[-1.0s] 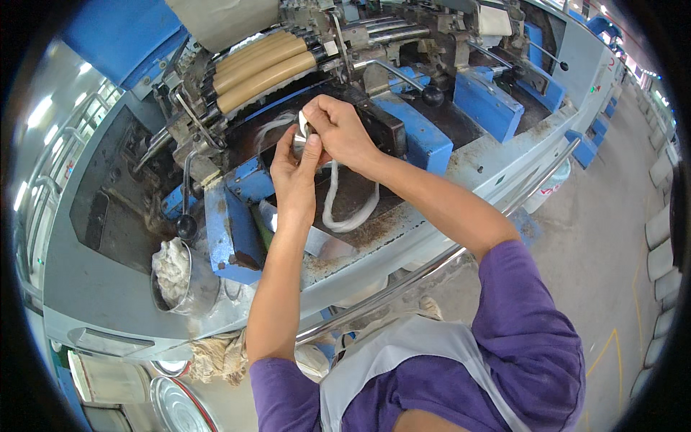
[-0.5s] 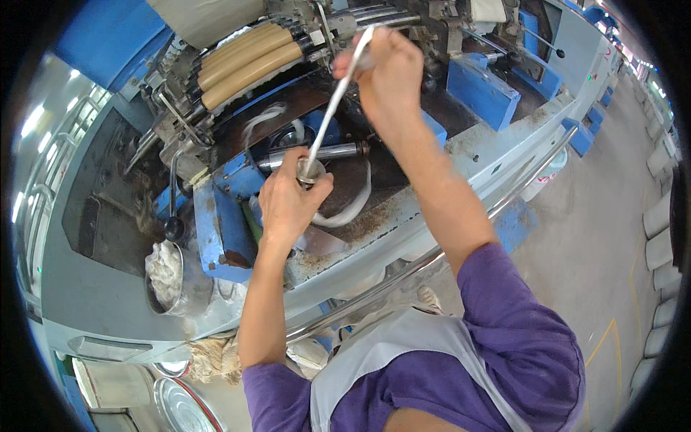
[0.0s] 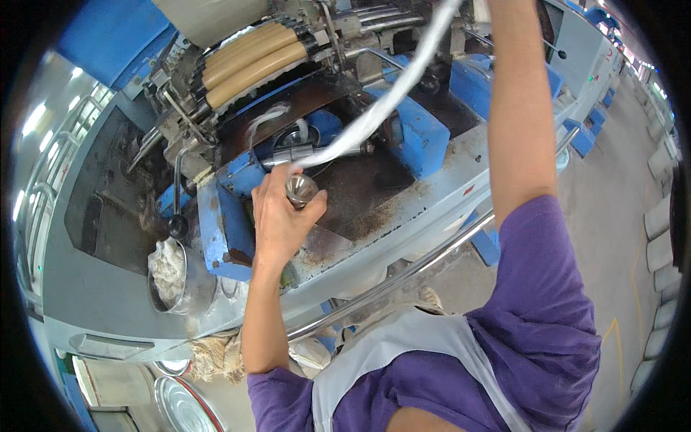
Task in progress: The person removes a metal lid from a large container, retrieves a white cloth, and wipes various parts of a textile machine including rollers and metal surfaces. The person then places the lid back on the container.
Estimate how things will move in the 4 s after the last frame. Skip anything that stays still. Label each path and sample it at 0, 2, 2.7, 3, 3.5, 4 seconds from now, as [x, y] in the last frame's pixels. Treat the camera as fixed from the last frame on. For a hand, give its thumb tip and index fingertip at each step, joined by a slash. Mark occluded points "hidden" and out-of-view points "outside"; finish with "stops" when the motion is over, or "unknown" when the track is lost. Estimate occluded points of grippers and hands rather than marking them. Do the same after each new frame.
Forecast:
small shiny metal funnel: [300, 190] hidden hidden [278, 109] stops
long white cotton strand: [383, 106] [379, 168] [379, 168] [404, 184] [359, 173] [428, 213]
left hand: [325, 200]/[302, 176] [266, 165]/[260, 149] [253, 131]/[248, 135] [363, 181]/[361, 167] [308, 141]/[310, 139] [428, 201]/[434, 183]
right hand: outside [286, 105]/[284, 102] [278, 125]/[286, 116] [294, 94]/[294, 83] [460, 100]/[451, 93] [440, 193]/[434, 176]

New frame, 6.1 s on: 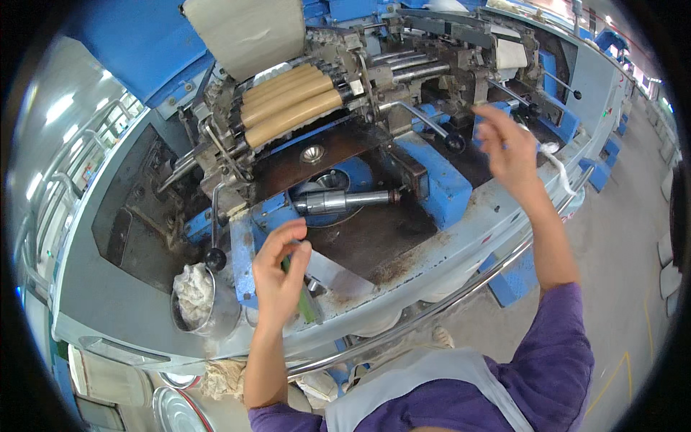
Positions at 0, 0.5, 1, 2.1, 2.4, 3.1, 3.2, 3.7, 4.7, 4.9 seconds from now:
left hand: [306, 244]/[303, 227] [264, 171]/[265, 166] [266, 150]/[270, 150] [301, 141]/[305, 136] [270, 143]/[272, 132] [340, 115]/[349, 115] [326, 126]/[335, 124] [312, 130]/[317, 129] [302, 153]/[297, 146] [280, 146]/[279, 140]
right hand: [483, 134]/[474, 116] [298, 164]/[294, 151] [288, 162]/[290, 154] [320, 163]/[327, 161] [282, 165]/[287, 157] [353, 145]/[357, 144] [344, 153]/[351, 152] [321, 152]/[324, 144] [336, 116]/[333, 117] [312, 128]/[310, 123]

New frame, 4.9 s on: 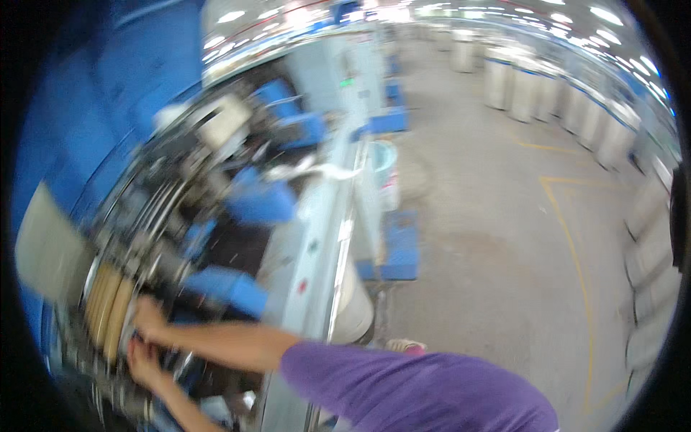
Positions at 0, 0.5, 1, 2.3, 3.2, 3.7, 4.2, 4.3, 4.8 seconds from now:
left hand: [133, 340]/[130, 335] [132, 313]/[129, 304] [147, 332]/[143, 326] [150, 356]/[148, 355] [125, 338]/[121, 332] [128, 336]/[122, 330] [149, 291]/[149, 279] [151, 280]/[152, 269] [151, 319]/[149, 315]
right hand: [141, 309]/[138, 305] [144, 285]/[142, 287] [137, 309]/[141, 313] [145, 366]/[145, 371] [146, 345]/[148, 337] [149, 341]/[147, 331] [166, 300]/[168, 295] [175, 284]/[178, 280] [172, 296]/[167, 288]

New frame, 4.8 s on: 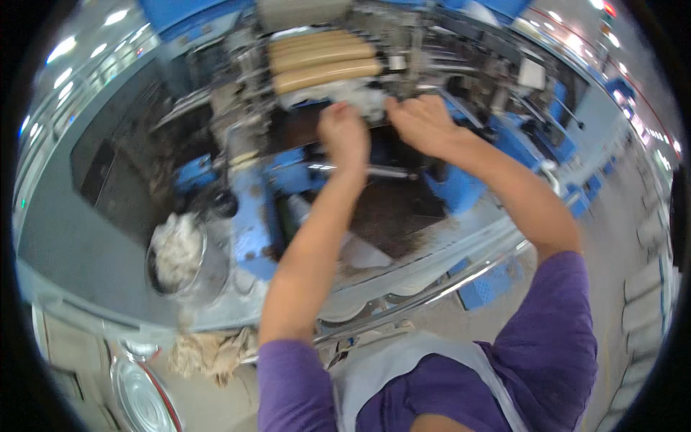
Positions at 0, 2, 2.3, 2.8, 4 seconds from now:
fluffy white cotton wad: [345, 96] [320, 101] [318, 93] [331, 96] [334, 94]
left hand: [349, 109]/[348, 105] [287, 118]/[290, 110] [271, 78]/[276, 72] [306, 83]/[302, 72] [317, 83]/[308, 76]
right hand: [396, 118]/[398, 108] [520, 178]/[521, 173] [474, 242]/[484, 243] [481, 235]/[491, 241] [478, 237]/[490, 246]

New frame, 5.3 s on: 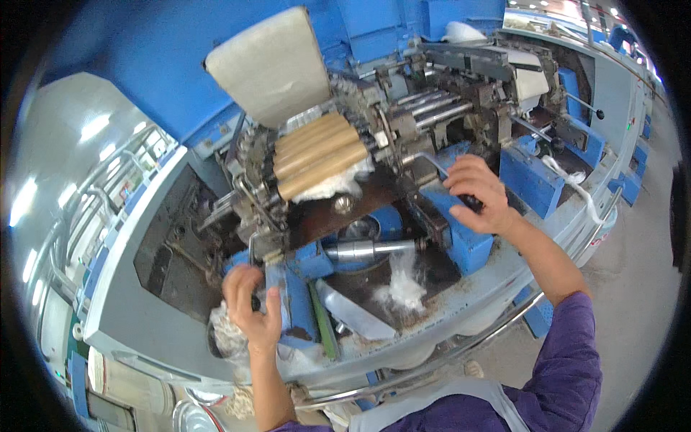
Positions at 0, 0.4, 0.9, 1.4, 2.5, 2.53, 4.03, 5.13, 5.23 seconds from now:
tan rubber roller: [323, 171] [323, 171] [323, 171] [323, 171] [392, 127] [406, 120] [452, 113] stops
fluffy white cotton wad: [337, 184] [337, 184] [337, 184] [337, 184] [337, 184] [337, 184] [324, 184] [396, 290] [398, 289]
metal lever with black knob: [252, 301] [245, 293] [184, 180] hidden hidden hidden [274, 310] stops
metal lever with black knob: [472, 199] [450, 115] [414, 69] [465, 218] stops
left hand: [273, 286]/[259, 276] [249, 271]/[250, 269] [190, 162]/[190, 162] [238, 197]/[231, 157] [353, 154]/[362, 124] [369, 147]/[375, 118] [306, 185]/[312, 165] [334, 184]/[345, 158] [335, 166]/[349, 150]
right hand: [451, 208]/[455, 190] [425, 106]/[442, 137] [392, 67]/[406, 65] [382, 132]/[391, 67] [441, 124]/[432, 110] [450, 118]/[441, 103] [332, 176]/[325, 163] [436, 306]/[420, 286] [435, 304]/[420, 285]

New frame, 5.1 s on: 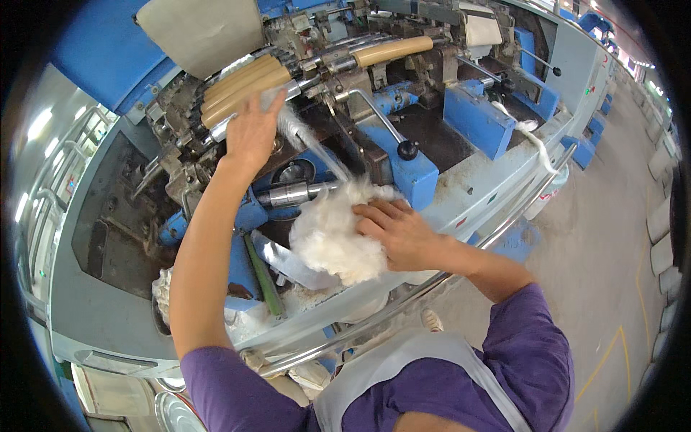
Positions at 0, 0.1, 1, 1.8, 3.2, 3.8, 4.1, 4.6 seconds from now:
fluffy white cotton wad: [337, 235] [339, 233] [341, 234] [342, 233] [517, 142] [528, 313] [592, 181] [577, 174]
left hand: [264, 126]/[275, 99] [265, 109]/[280, 91] [255, 110]/[258, 99] [314, 173]/[327, 161] [377, 325]/[385, 305] [373, 302]/[370, 288] [398, 287]/[388, 276] [355, 328]/[340, 318]
right hand: [382, 250]/[362, 228] [380, 248]/[362, 227] [382, 249]/[364, 230] [388, 246]/[368, 230] [511, 142]/[514, 123] [529, 311]/[534, 310] [581, 190]/[601, 183] [527, 280]/[526, 271]

